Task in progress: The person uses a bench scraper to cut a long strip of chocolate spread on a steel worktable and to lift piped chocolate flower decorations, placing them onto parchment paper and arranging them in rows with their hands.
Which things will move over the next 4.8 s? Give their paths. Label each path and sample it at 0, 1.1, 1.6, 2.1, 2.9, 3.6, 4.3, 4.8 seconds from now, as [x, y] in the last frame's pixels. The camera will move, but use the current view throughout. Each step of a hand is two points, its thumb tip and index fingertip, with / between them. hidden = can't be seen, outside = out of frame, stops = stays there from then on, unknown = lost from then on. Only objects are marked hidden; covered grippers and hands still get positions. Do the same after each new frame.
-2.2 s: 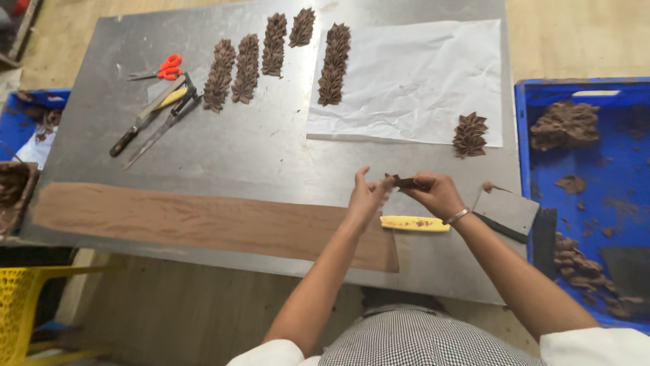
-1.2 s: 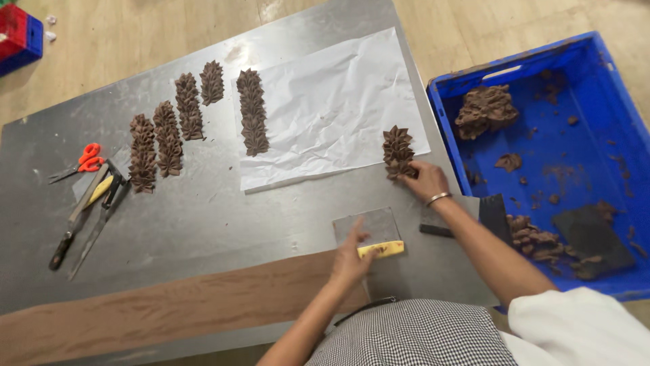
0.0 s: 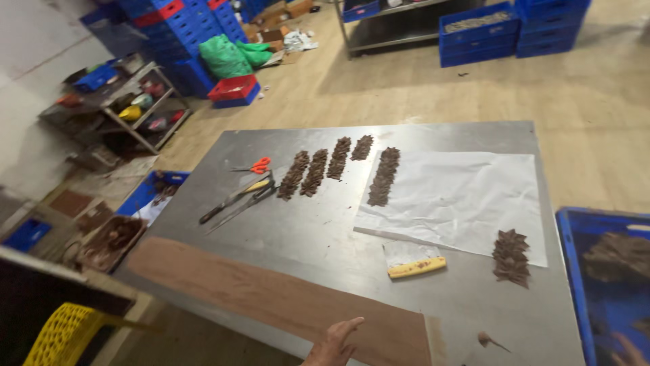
black-handled bench scraper: [493, 357] [493, 357] outside outside outside outside outside outside
dark rectangular metal scraper plate: hidden outside outside outside [549, 343] stops
left hand: [353, 348]/[361, 319] outside/[423, 354] outside outside outside outside outside outside/[432, 363]
right hand: [602, 350]/[613, 331] outside outside outside/[494, 355] outside outside outside outside/[446, 364]

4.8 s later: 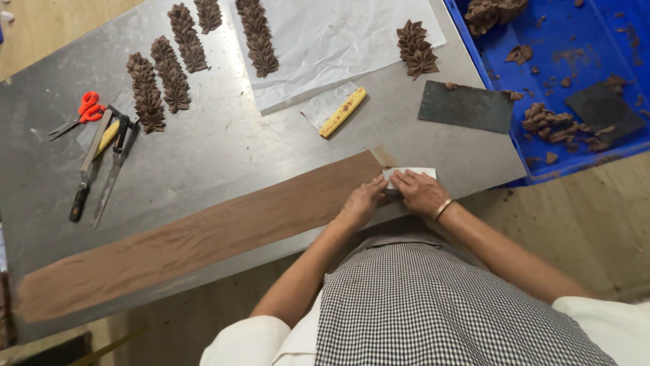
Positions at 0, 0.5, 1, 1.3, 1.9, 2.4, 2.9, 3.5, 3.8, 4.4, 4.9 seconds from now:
yellow-handled bench scraper: [335, 109] [335, 109] [335, 109] [335, 109] [336, 113] [438, 215] [424, 214] [371, 143] [371, 156] [365, 141] [365, 141]
black-handled bench scraper: [409, 182] [399, 174] [393, 133] [473, 148] stops
chocolate flower decoration: hidden hidden hidden hidden hidden hidden hidden [333, 144] [330, 140] [356, 111] [396, 113]
left hand: [381, 202]/[385, 186] [374, 190]/[377, 173] [362, 149]/[363, 129] [314, 240]/[305, 218] [341, 246]/[312, 227] [420, 255]/[387, 206] [413, 248]/[379, 202] [359, 171]/[345, 158] [353, 167]/[338, 153] [347, 127]/[326, 117] [370, 144]/[345, 128]
right hand: [405, 201]/[395, 179] [398, 188]/[385, 168] [388, 139]/[379, 129] [465, 177]/[453, 146] [344, 115]/[330, 113] [443, 236]/[421, 223] [435, 233]/[408, 211] [373, 156]/[356, 148] [347, 150]/[338, 140] [365, 124]/[359, 119] [393, 132]/[392, 127]

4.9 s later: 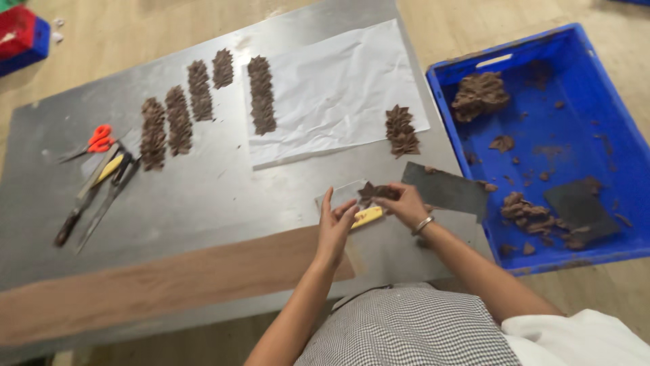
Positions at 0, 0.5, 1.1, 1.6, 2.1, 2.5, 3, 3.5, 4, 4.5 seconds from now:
yellow-handled bench scraper: [347, 205] [347, 214] [311, 180] stops
black-handled bench scraper: [444, 231] [444, 231] [448, 233] [413, 264] [412, 264] [408, 261] [410, 262] [399, 267] [380, 292] [380, 279]
dark rectangular metal scraper plate: [446, 191] [446, 191] [442, 192] [451, 228] [452, 220] [409, 254] [467, 188] stops
chocolate flower decoration: [374, 193] [406, 155] stops
left hand: [352, 212]/[331, 191] [357, 240]/[365, 211] [419, 260]/[440, 247] [387, 287]/[401, 277] [386, 284]/[400, 270] [386, 284]/[401, 268] [341, 294]/[354, 266] [341, 296]/[337, 283] [357, 298]/[363, 280] [358, 283]/[363, 268]
right hand: [377, 201]/[378, 195] [413, 168]/[434, 152] [463, 197]/[467, 170] [477, 233]/[472, 219] [458, 237]/[444, 203] [425, 254]/[418, 234] [401, 281]/[398, 240] [398, 271]/[394, 247] [377, 294]/[375, 270] [372, 283]/[370, 261]

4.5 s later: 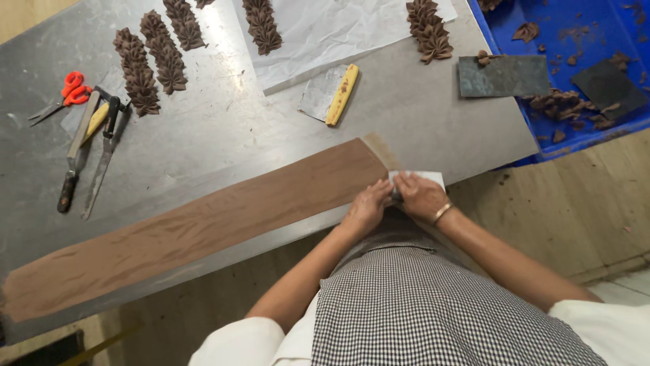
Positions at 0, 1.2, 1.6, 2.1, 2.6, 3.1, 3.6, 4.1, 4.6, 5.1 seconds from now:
yellow-handled bench scraper: [330, 95] [330, 95] [330, 95] [330, 95] [354, 104] [417, 205] [416, 201] [358, 123] [353, 121] [353, 121]
black-handled bench scraper: [416, 187] [391, 160] [383, 141] [462, 137] stops
chocolate flower decoration: hidden hidden hidden hidden hidden hidden hidden [323, 133] [311, 114] [335, 114]
left hand: [387, 202]/[390, 187] [366, 178]/[368, 164] [354, 162]/[360, 148] [307, 255]/[295, 236] [338, 230]/[306, 210] [409, 237]/[372, 194] [405, 236]/[368, 195] [352, 157]/[334, 144] [341, 142]/[322, 133] [330, 130]/[308, 119]
right hand: [401, 200]/[396, 179] [382, 172]/[372, 153] [369, 153]/[364, 137] [431, 156]/[416, 127] [362, 107]/[344, 105] [423, 224]/[400, 207] [426, 219]/[398, 199] [366, 145]/[349, 133] [328, 128]/[325, 124] [349, 129]/[346, 126]

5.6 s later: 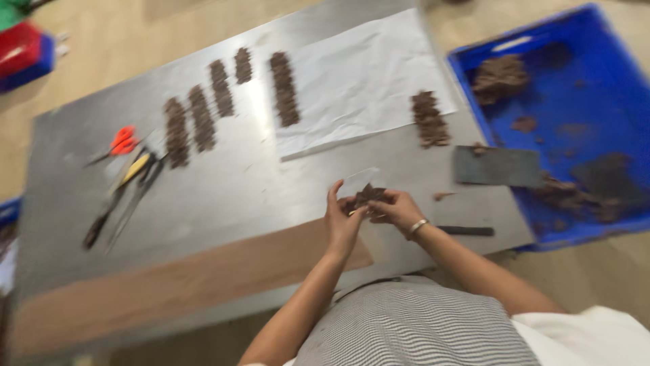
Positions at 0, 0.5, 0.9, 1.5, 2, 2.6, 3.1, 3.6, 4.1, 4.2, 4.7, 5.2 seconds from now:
yellow-handled bench scraper: [355, 189] [363, 195] [329, 171] stops
black-handled bench scraper: [464, 216] [464, 216] [464, 216] [464, 222] [452, 240] [450, 239] [395, 279] [400, 267] [391, 255] [390, 259] [383, 230] [374, 227]
dark rectangular metal scraper plate: [497, 167] [497, 167] [495, 173] [475, 207] [475, 209] [487, 186] stops
chocolate flower decoration: [370, 195] [438, 152] stops
left hand: [366, 208]/[341, 181] [364, 238]/[360, 201] [326, 196]/[331, 172] [458, 244]/[466, 233] [420, 262]/[438, 250] [304, 293]/[298, 277] [374, 294]/[375, 271] [375, 277]/[378, 259] [370, 266]/[372, 250] [367, 266]/[370, 251] [362, 248]/[363, 232] [358, 239]/[357, 224]
right hand: [374, 202]/[371, 200] [433, 166]/[446, 155] [520, 200]/[493, 170] [494, 227]/[476, 201] [470, 203]/[466, 188] [464, 254]/[449, 230] [392, 287]/[387, 265] [394, 272]/[389, 253] [387, 261]/[379, 243] [386, 263]/[377, 243] [380, 248]/[370, 225] [370, 231]/[359, 216]

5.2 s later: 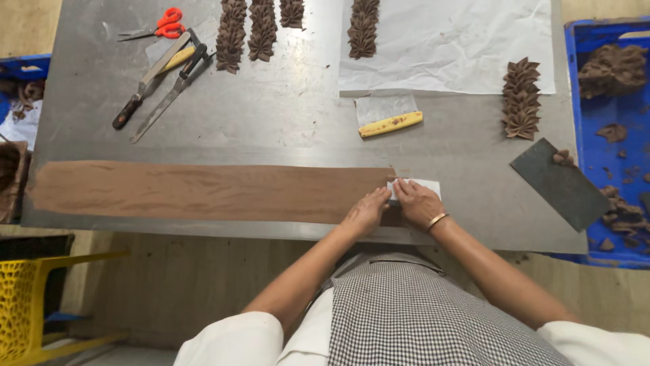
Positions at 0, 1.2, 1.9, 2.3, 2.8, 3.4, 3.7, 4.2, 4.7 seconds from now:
yellow-handled bench scraper: [388, 116] [409, 172] [426, 245] [428, 242] [391, 166] [396, 155] [396, 155] [396, 155] [388, 161]
black-handled bench scraper: [413, 193] [497, 205] stops
chocolate flower decoration: hidden hidden hidden hidden [363, 153] [381, 134] [394, 147] [442, 163] [498, 151]
left hand: [387, 201]/[390, 186] [367, 253]/[337, 218] [402, 275]/[385, 219] [409, 271]/[383, 222] [376, 179]/[359, 160] [371, 136]/[352, 122] [391, 154]/[366, 134] [421, 179]/[406, 142] [403, 196]/[407, 162]
right hand: [404, 196]/[397, 177] [417, 180]/[400, 165] [425, 266]/[408, 241] [426, 258]/[410, 235] [386, 173]/[380, 142] [391, 143]/[386, 138] [400, 156]/[394, 150] [444, 173]/[444, 167] [504, 156]/[535, 145]

